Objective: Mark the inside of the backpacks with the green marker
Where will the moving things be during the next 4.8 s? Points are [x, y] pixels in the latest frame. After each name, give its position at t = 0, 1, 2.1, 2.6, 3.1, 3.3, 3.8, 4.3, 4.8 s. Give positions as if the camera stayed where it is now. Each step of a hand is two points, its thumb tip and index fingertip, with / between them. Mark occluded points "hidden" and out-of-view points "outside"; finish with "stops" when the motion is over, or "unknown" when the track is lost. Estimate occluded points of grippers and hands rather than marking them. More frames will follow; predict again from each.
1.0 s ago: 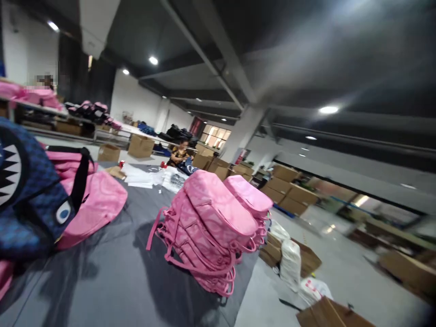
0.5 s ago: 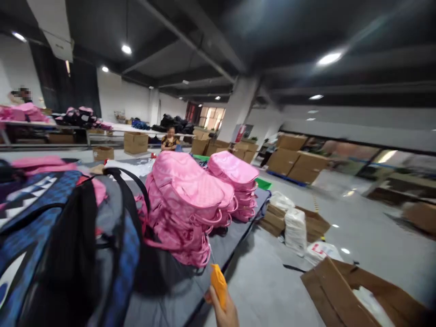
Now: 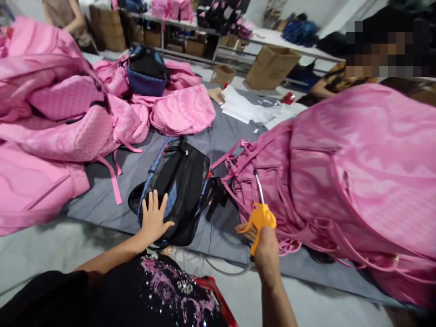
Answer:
orange air blow gun: [262, 221] [161, 174] [199, 192] [206, 198] [183, 243] [176, 239] [176, 228] [182, 237] [171, 240]
blue checkered shark backpack: [175, 191] [153, 175] [155, 179] [161, 180] [162, 179] [163, 178] [167, 170] [168, 171] [160, 178]
left hand: [167, 212]/[161, 187] [117, 177]/[128, 190] [164, 210]/[165, 195] [167, 203]/[165, 194] unknown
right hand: [257, 225]/[241, 219] [162, 173]/[168, 178] [202, 187]/[209, 199] [206, 200]/[212, 208] [183, 251]/[189, 255] [173, 246]/[179, 249] [171, 234]/[177, 236] [177, 241]/[181, 245] unknown

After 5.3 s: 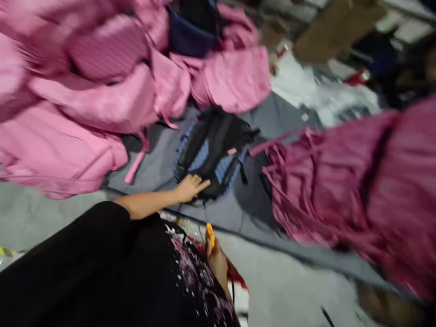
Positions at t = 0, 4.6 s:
blue checkered shark backpack: [213, 154] [236, 178]
left hand: [198, 199]/[210, 187] [265, 146]/[246, 149]

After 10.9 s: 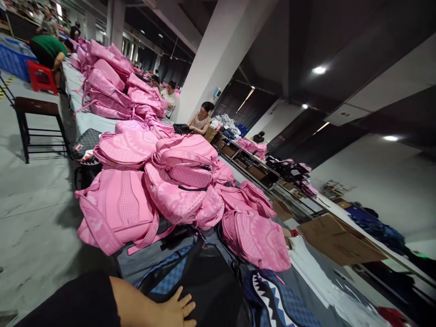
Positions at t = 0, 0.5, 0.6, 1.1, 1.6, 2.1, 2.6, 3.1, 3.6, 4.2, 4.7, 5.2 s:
orange air blow gun: hidden outside outside [245, 290] [219, 268] [269, 312] outside outside [258, 317] [264, 320] outside outside
blue checkered shark backpack: [194, 286] [197, 297] [200, 269] [200, 278] [197, 269] [202, 269] [204, 278] [205, 280] [204, 279] [206, 280] [211, 278] [213, 274]
left hand: outside [169, 293]/[184, 264] [174, 269]/[184, 246] [174, 250]/[175, 267] [168, 248]/[170, 266] [196, 313]/[198, 284] [194, 296]/[191, 307] outside outside outside outside/[210, 324] [177, 251]/[178, 261]

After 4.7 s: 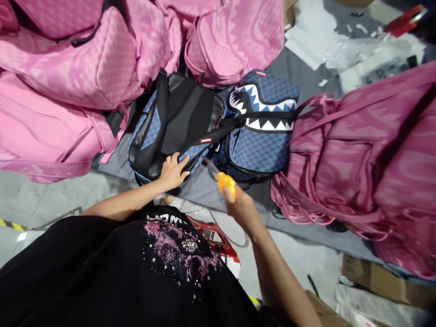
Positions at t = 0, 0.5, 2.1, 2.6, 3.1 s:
orange air blow gun: [226, 183] [182, 190] [157, 205] [159, 205] [168, 223]
blue checkered shark backpack: [176, 130] [175, 125] [171, 125] [173, 120] [173, 136]
left hand: [186, 170]/[188, 157] [132, 136]/[138, 142] [138, 131]/[155, 145] [167, 169]/[182, 159] [169, 186]/[173, 178]
right hand: [225, 189]/[222, 188] [177, 198]/[187, 195] [153, 210]/[160, 206] [154, 209]/[159, 208] [162, 228]/[171, 214]

